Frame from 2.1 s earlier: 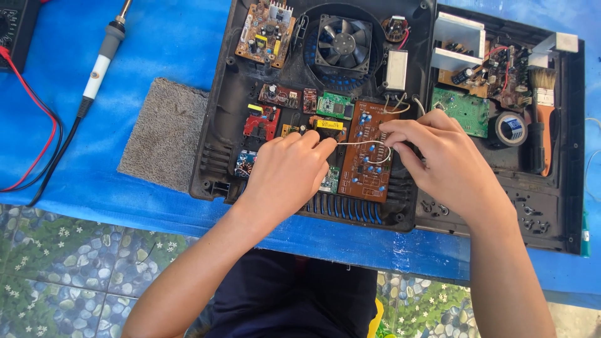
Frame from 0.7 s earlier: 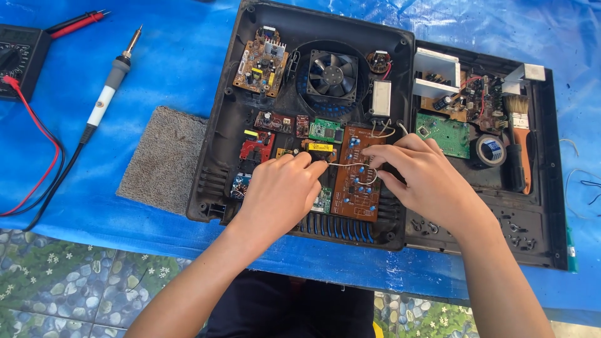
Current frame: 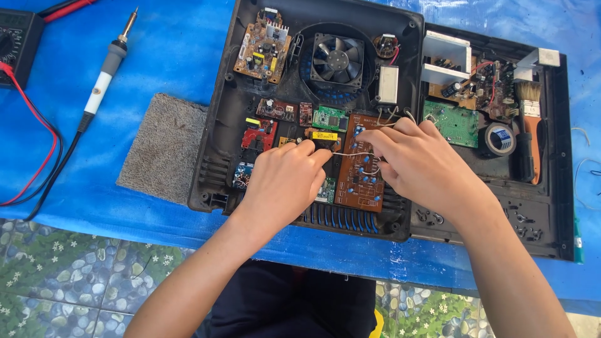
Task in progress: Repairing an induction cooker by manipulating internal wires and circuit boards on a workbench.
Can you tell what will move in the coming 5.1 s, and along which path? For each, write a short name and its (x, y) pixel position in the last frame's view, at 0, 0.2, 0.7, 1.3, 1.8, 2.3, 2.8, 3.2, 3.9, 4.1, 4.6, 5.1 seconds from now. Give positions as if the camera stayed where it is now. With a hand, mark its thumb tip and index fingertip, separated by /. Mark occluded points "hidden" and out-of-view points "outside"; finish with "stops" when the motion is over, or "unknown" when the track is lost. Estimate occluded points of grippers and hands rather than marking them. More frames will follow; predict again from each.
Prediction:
thin white wire: (351, 154) (350, 154) (350, 153) (338, 153) (334, 151) (332, 154) (331, 154) (331, 154) (332, 156) (333, 157) (339, 156) (342, 157)
left hand: (321, 168)/(325, 157) (322, 168)/(323, 160) (319, 167)/(327, 154) (321, 140)/(323, 127) (325, 149)/(321, 137) (322, 143)/(315, 137) (322, 141)/(324, 129) (320, 142)/(324, 130) (324, 146)/(323, 140) stops
right hand: (387, 161)/(362, 138) (387, 161)/(364, 137) (387, 160)/(368, 138) (350, 158)/(353, 157) (342, 152)/(344, 152) (344, 151)/(349, 161) (346, 150)/(351, 161) (351, 151)/(352, 162) (342, 152)/(350, 157) (344, 154)/(351, 158) (361, 146)/(361, 153) (372, 145)/(372, 156)

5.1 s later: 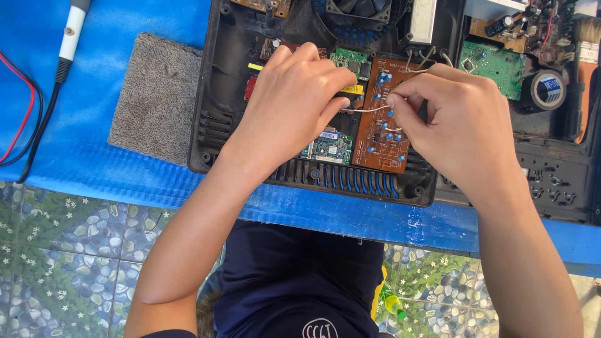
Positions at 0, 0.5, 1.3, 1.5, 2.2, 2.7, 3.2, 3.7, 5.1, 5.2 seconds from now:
thin white wire: (361, 111) (361, 110) (368, 101) (369, 101) (366, 108) (349, 110) (348, 111) (348, 111) (355, 85) (355, 84)
left hand: (343, 99)/(343, 88) (341, 98)/(342, 87) (347, 94)/(345, 76) (342, 94)/(349, 77) (340, 97)/(348, 85) (337, 95)/(347, 85) (336, 93)/(342, 88) (336, 95)/(341, 88) (334, 91)/(341, 87) (330, 93)/(343, 86)
right hand: (398, 96)/(398, 110) (401, 98)/(398, 110) (415, 94)/(407, 99) (415, 96)/(409, 97) (410, 103)/(413, 113) (363, 107)/(363, 114) (365, 105)/(369, 117) (367, 109)/(367, 117) (369, 80)/(370, 86) (371, 79)/(368, 83)

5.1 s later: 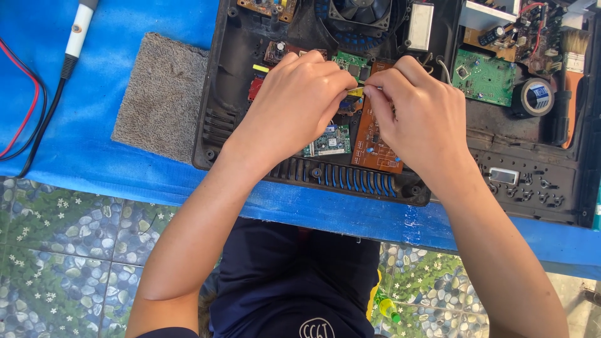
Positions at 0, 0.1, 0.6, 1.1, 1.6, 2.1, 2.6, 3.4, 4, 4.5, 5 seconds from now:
thin white wire: (357, 88) (357, 87) (359, 85) (357, 84) (370, 83) stops
left hand: (338, 93)/(345, 90) (334, 94)/(347, 88) (324, 94)/(353, 78) (336, 90)/(344, 79) (339, 99)/(362, 65) (333, 98)/(366, 61) (323, 98)/(363, 67) (328, 146)/(310, 115) (324, 146)/(316, 115) (322, 154)/(322, 124) (324, 150)/(323, 123)
right hand: (372, 83)/(372, 89) (374, 83)/(370, 86) (373, 82)/(369, 82) (375, 87)/(368, 84) (421, 100)/(412, 93) (454, 156)/(447, 148) (465, 180)/(465, 169) (303, 266)/(310, 232) (283, 227)/(301, 209) (320, 270)/(328, 241) (328, 265)/(332, 242)

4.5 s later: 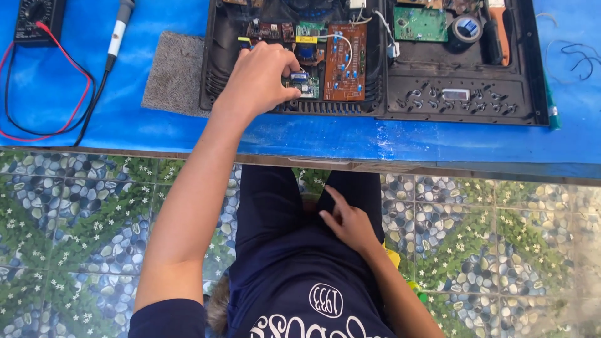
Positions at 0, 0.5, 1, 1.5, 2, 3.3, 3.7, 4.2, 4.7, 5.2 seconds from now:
left hand: (300, 93)/(296, 70) (301, 91)/(297, 69) (298, 79)/(293, 66) (280, 57)/(288, 51) (270, 81)/(299, 60) (279, 68)/(283, 36) (281, 66)/(285, 33) outside (395, 7)/(348, 34) (394, 30)/(335, 40)
right hand: (323, 214)/(326, 188) (330, 212)/(331, 191) (327, 213)/(324, 196) (348, 97)/(344, 80) (328, 75)/(312, 53) (307, 47)/(296, 0) (306, 46)/outside outside/(385, 12) outside/(391, 31) (365, 3)/(376, 40)

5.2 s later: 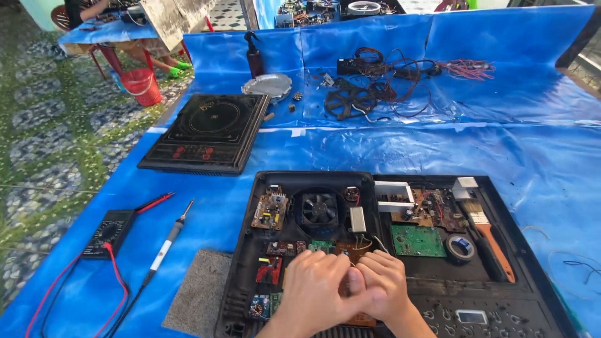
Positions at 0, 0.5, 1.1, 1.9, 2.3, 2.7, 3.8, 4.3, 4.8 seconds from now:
left hand: (382, 291)/(334, 288) (375, 283)/(344, 295) (273, 224)/(271, 230) (291, 246)/(294, 238) (296, 246)/(303, 240) (292, 246)/(303, 239) (289, 251)/(307, 226) (291, 247)/(308, 222) (283, 246)/(301, 228)
right hand: (355, 265)/(370, 287) (357, 276)/(367, 288) (352, 251)/(375, 278) (351, 239)/(373, 271) (347, 243)/(374, 273) (351, 242)/(366, 272) (351, 244)/(370, 277) (352, 244)/(368, 275) (352, 244)/(366, 273)

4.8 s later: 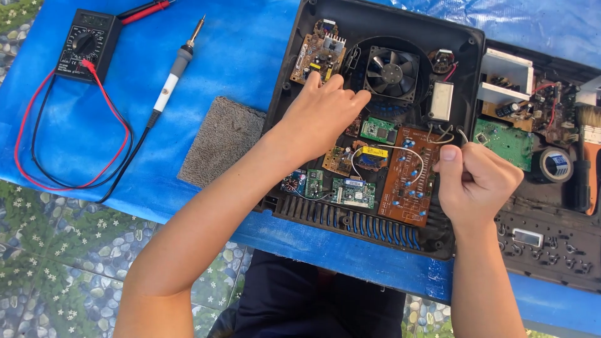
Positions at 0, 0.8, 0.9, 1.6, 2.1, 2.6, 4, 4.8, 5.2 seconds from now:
left hand: (327, 119)/(359, 100) (344, 128)/(374, 98) (349, 134)/(374, 99) (329, 108)/(373, 87) (277, 175)/(266, 200) (313, 148)/(301, 165) (338, 107)/(338, 99) (352, 136)/(344, 114) (348, 137)/(340, 115)
right hand: (450, 144)/(446, 183) (451, 145)/(451, 186) (451, 146)/(451, 186) (450, 145)/(451, 185) (452, 145)/(454, 187) stops

